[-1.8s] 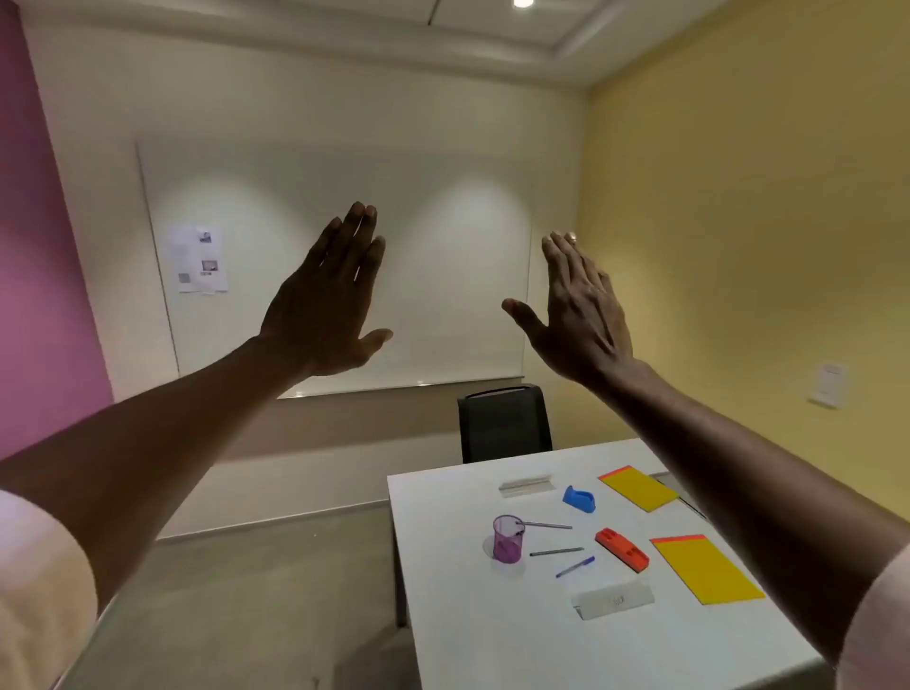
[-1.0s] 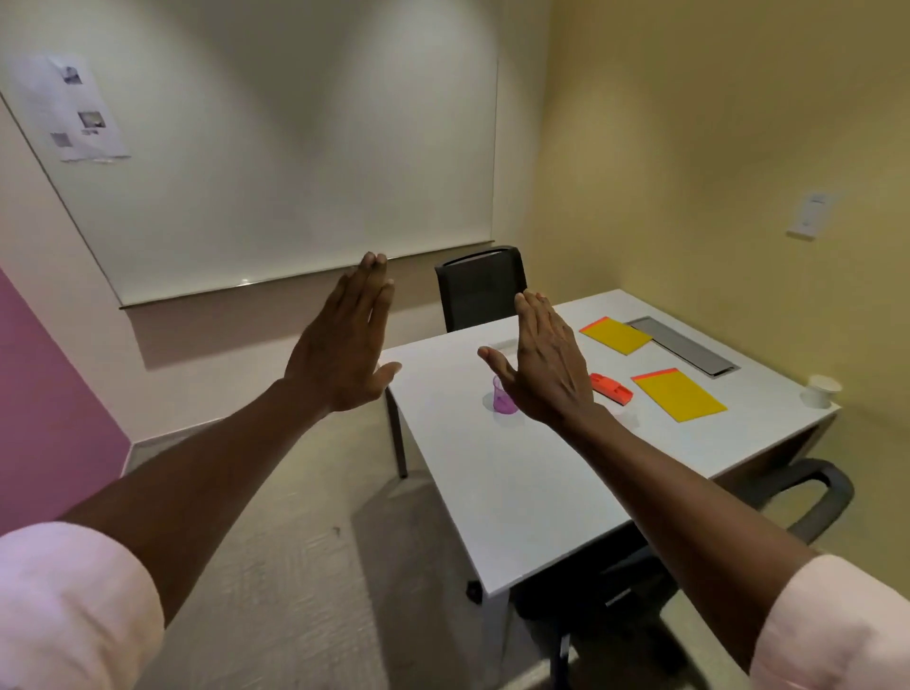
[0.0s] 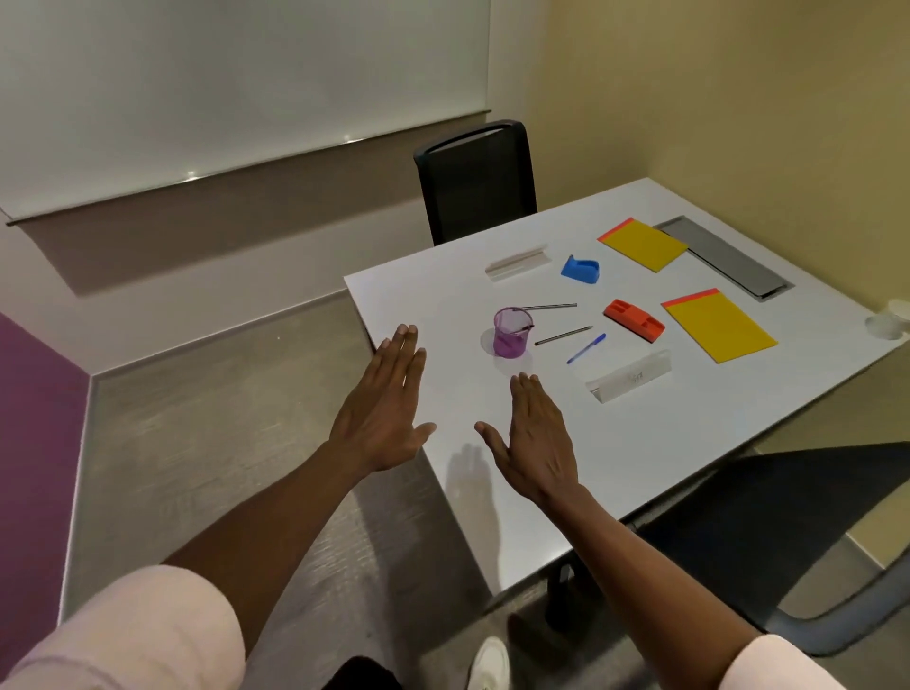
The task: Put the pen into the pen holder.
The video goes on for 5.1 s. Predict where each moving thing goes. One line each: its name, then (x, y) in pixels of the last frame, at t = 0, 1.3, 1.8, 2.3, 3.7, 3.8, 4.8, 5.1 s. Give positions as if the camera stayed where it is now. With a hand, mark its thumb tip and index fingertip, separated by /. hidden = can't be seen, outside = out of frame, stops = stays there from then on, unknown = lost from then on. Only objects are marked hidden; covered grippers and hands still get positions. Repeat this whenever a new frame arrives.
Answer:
blue pen: (586, 349) (586, 349) (588, 345) (580, 336) (524, 306) (521, 311) (523, 328) (523, 328)
black pencil: (563, 336) (563, 336) (563, 336) (563, 336) (519, 301) (515, 306) (527, 322) (527, 322)
left hand: (435, 422)/(414, 347) (473, 380)/(460, 335) stops
right hand: (481, 417)/(517, 375) (540, 348)/(554, 350) (591, 341)/(604, 341) (574, 325)/(583, 332) (518, 303)/(524, 305) (515, 306)/(522, 309) (545, 280)/(555, 296) (565, 296)/(568, 295)

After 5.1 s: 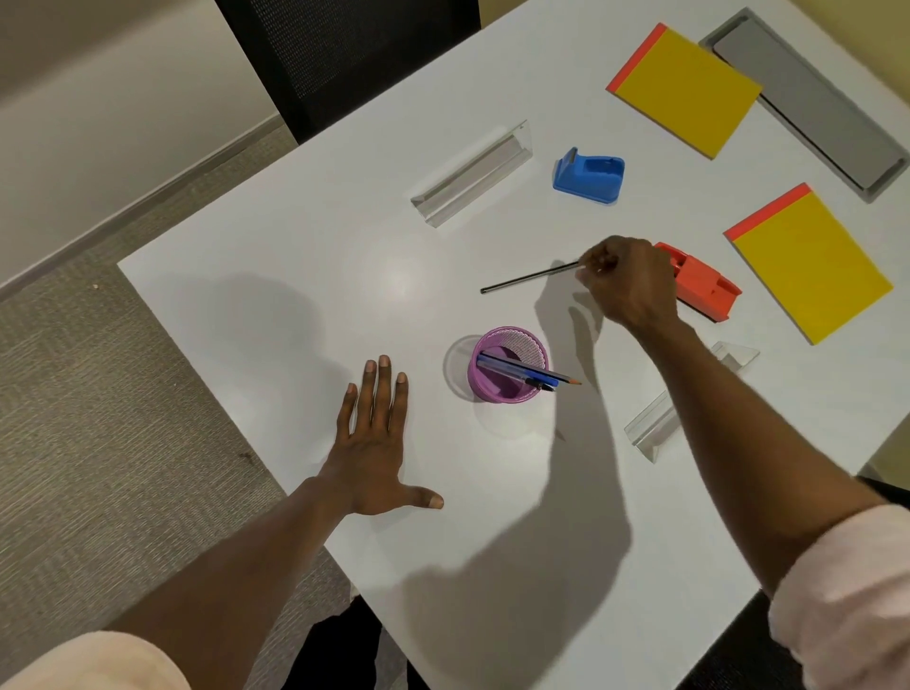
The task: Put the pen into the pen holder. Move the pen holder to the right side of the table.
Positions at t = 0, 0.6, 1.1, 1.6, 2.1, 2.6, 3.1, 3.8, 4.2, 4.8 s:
purple mesh pen holder: (508, 366) (508, 366) (508, 366) (508, 366) (508, 366) (508, 366) (508, 366) (511, 417) (554, 600) outside
blue pen: (520, 371) (520, 371) (520, 371) (520, 371) (520, 371) (520, 371) (520, 371) (524, 426) (568, 614) outside
black pencil: (530, 368) (530, 368) (530, 368) (530, 368) (530, 368) (530, 368) (530, 368) (535, 424) (588, 622) outside
black pencil: (535, 276) (526, 271) (590, 340) (530, 391) (524, 386) (524, 386) (524, 386) (527, 442) (568, 636) outside
left hand: (450, 499)/(399, 377) (449, 498)/(400, 378) (451, 498)/(399, 375) (450, 496)/(398, 376) (448, 496)/(397, 375) (452, 492)/(399, 375) (472, 408)/(481, 357) (493, 445)/(509, 386) (521, 621)/(578, 556) outside
right hand: (583, 272)/(586, 262) (571, 278)/(576, 274) (637, 342)/(643, 333) (549, 397)/(553, 390) (561, 418)/(563, 405) (536, 476)/(560, 459) (491, 408)/(552, 371) (486, 453)/(540, 415) (520, 644)/(604, 598) outside

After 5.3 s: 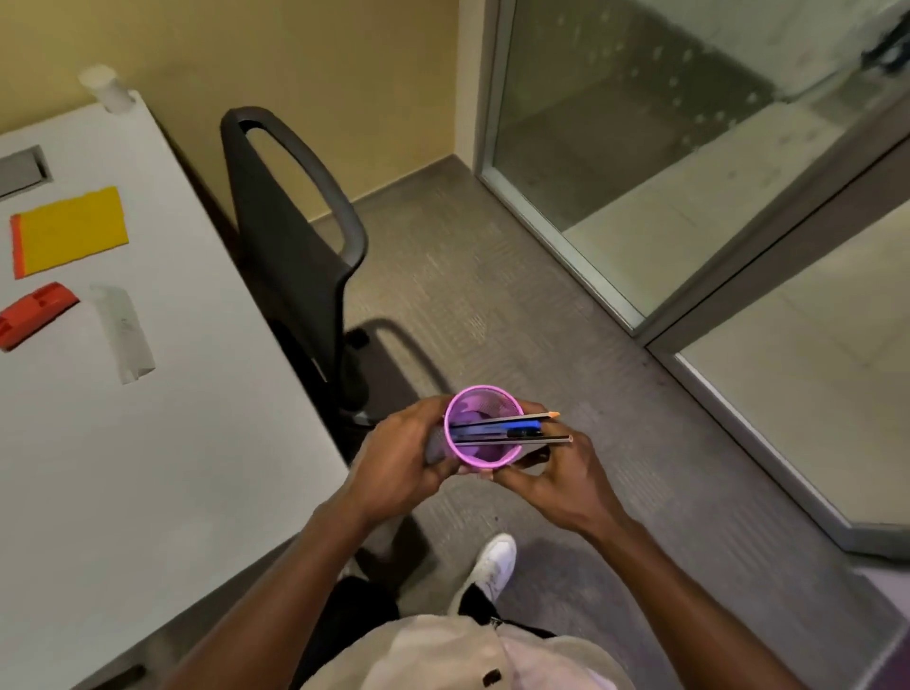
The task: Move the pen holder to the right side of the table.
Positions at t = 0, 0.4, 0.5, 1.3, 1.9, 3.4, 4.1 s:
purple mesh pen holder: (483, 427) (564, 385) (569, 370) (582, 172) (543, 73) outside outside
blue pen: (499, 430) (574, 391) (578, 375) (590, 178) (546, 77) outside outside
black pencil: (506, 420) (580, 381) (583, 367) (594, 171) (546, 71) outside outside
black pencil: (513, 440) (590, 401) (593, 384) (603, 179) (560, 71) outside outside
left hand: (477, 460)/(468, 403) (548, 419)/(540, 365) (554, 400)/(545, 350) (572, 204)/(561, 165) (549, 100)/(517, 83) outside (143, 7)/(100, 12)
right hand: (483, 466)/(499, 407) (563, 420)/(576, 368) (568, 400)/(581, 350) (585, 193)/(585, 162) (555, 87)/(534, 69) outside outside

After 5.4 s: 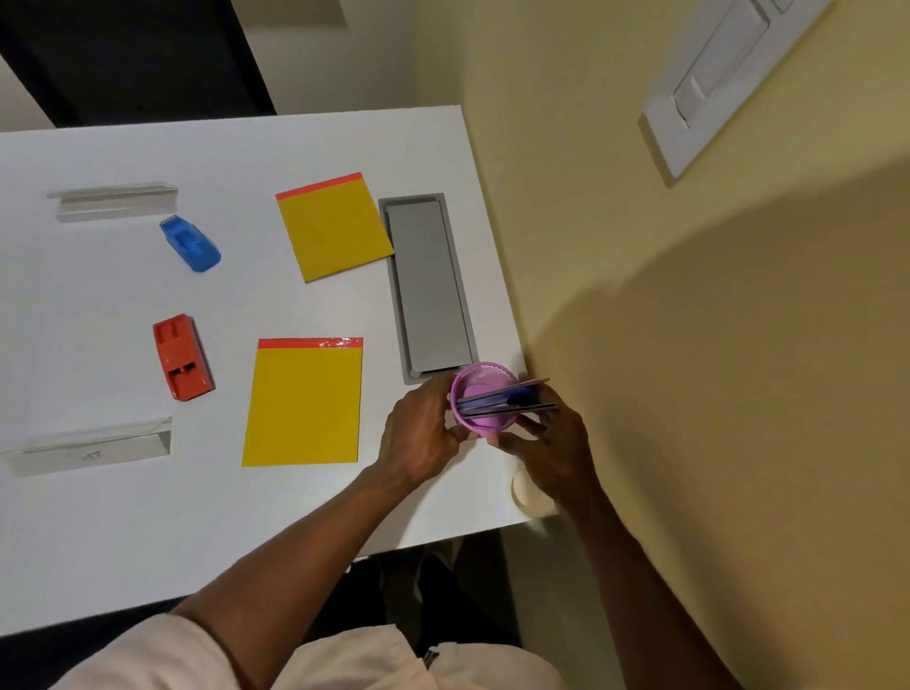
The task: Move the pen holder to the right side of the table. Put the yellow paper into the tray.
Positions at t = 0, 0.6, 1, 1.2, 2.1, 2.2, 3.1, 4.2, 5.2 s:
purple mesh pen holder: (485, 398) (511, 397) (512, 401) (513, 401) (504, 400) stops
blue pen: (498, 398) (522, 395) (523, 399) stops
black pencil: (502, 390) (528, 387) (529, 392) (529, 391) stops
black pencil: (508, 410) (530, 402) (531, 406) (531, 405) (539, 404) stops
yellow notepad with red strip: (303, 401) (303, 401) (303, 401) (303, 401) (303, 401) (303, 401) (311, 399) (400, 317) (459, 328)
left hand: (478, 424)/(466, 376) (510, 414)/(496, 383) (510, 414)/(496, 388) (508, 415)/(494, 386) (408, 425)/(387, 381) (368, 420)/(342, 382) (284, 414)/(243, 404) (378, 323)/(340, 320) (454, 339)/(409, 324)
right hand: (488, 437)/(514, 386) (510, 425)/(533, 389) (511, 425)/(538, 397) (511, 424)/(538, 399) (445, 426)/(468, 414) (403, 425)/(425, 412) (331, 412)/(367, 399) (457, 325)/(459, 303) (483, 334)/(500, 333)

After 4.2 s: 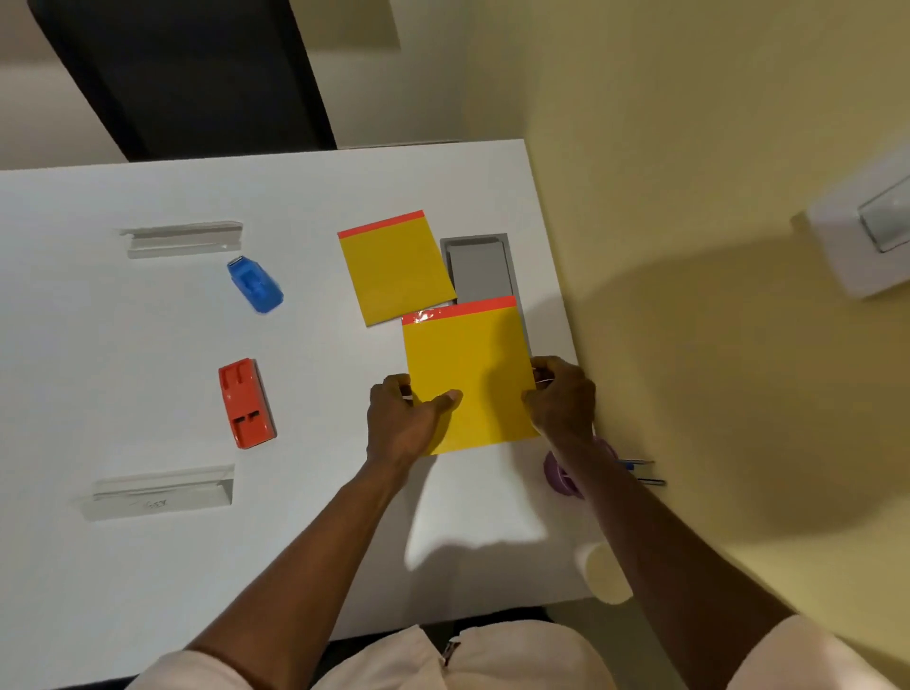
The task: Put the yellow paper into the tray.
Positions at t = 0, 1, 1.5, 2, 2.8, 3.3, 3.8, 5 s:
yellow notepad with red strip: (469, 374) (523, 380) (521, 380) (524, 393) (524, 393) (524, 393) (524, 393) hidden
yellow notepad with red strip: (395, 267) (395, 267) (395, 267) (395, 267) (396, 272) (433, 288) (495, 334) (523, 378)
left hand: (454, 389)/(410, 378) (523, 398)/(472, 376) (471, 371)/(436, 360) (378, 296)/(342, 298) (370, 295)/(365, 300) (397, 312)/(379, 291) (468, 361)/(443, 333) (520, 399)/(474, 376)
right hand: (532, 389)/(533, 364) (552, 392)/(569, 391) (528, 363)/(551, 343) (447, 296)/(464, 275) (438, 296)/(455, 282) (465, 273)/(485, 272) (535, 321)/(556, 305) (540, 384)/(573, 371)

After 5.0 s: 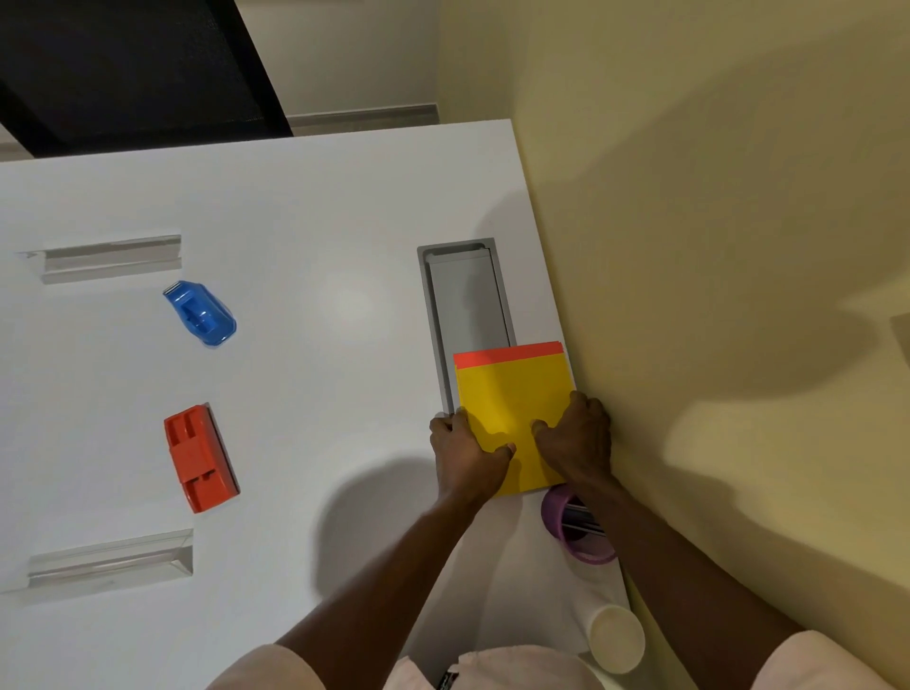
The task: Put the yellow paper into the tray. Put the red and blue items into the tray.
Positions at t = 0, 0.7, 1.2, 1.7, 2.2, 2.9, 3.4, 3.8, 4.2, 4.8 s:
yellow notepad with red strip: (516, 415) (516, 411) (497, 417) stops
red tape dispenser: (200, 457) (200, 457) (200, 457) (200, 457) (193, 438) (443, 303) (522, 273) (521, 279) stops
left hand: (513, 443)/(460, 412) (507, 431)/(460, 407) (385, 492)/(325, 443) (363, 530)/(321, 474) (346, 530)/(322, 480) (404, 495)/(335, 404) (403, 493)/(330, 396) (403, 493)/(332, 396) (402, 493)/(335, 395) (341, 478)/(239, 425)
right hand: (535, 422)/(571, 403) (538, 428)/(565, 413) (432, 403)/(452, 365) (196, 485)/(174, 424) (187, 476)/(173, 417) (430, 325)/(449, 274) (505, 297)/(523, 252) (506, 304)/(525, 258) (507, 308)/(534, 258) (268, 327)/(260, 284)

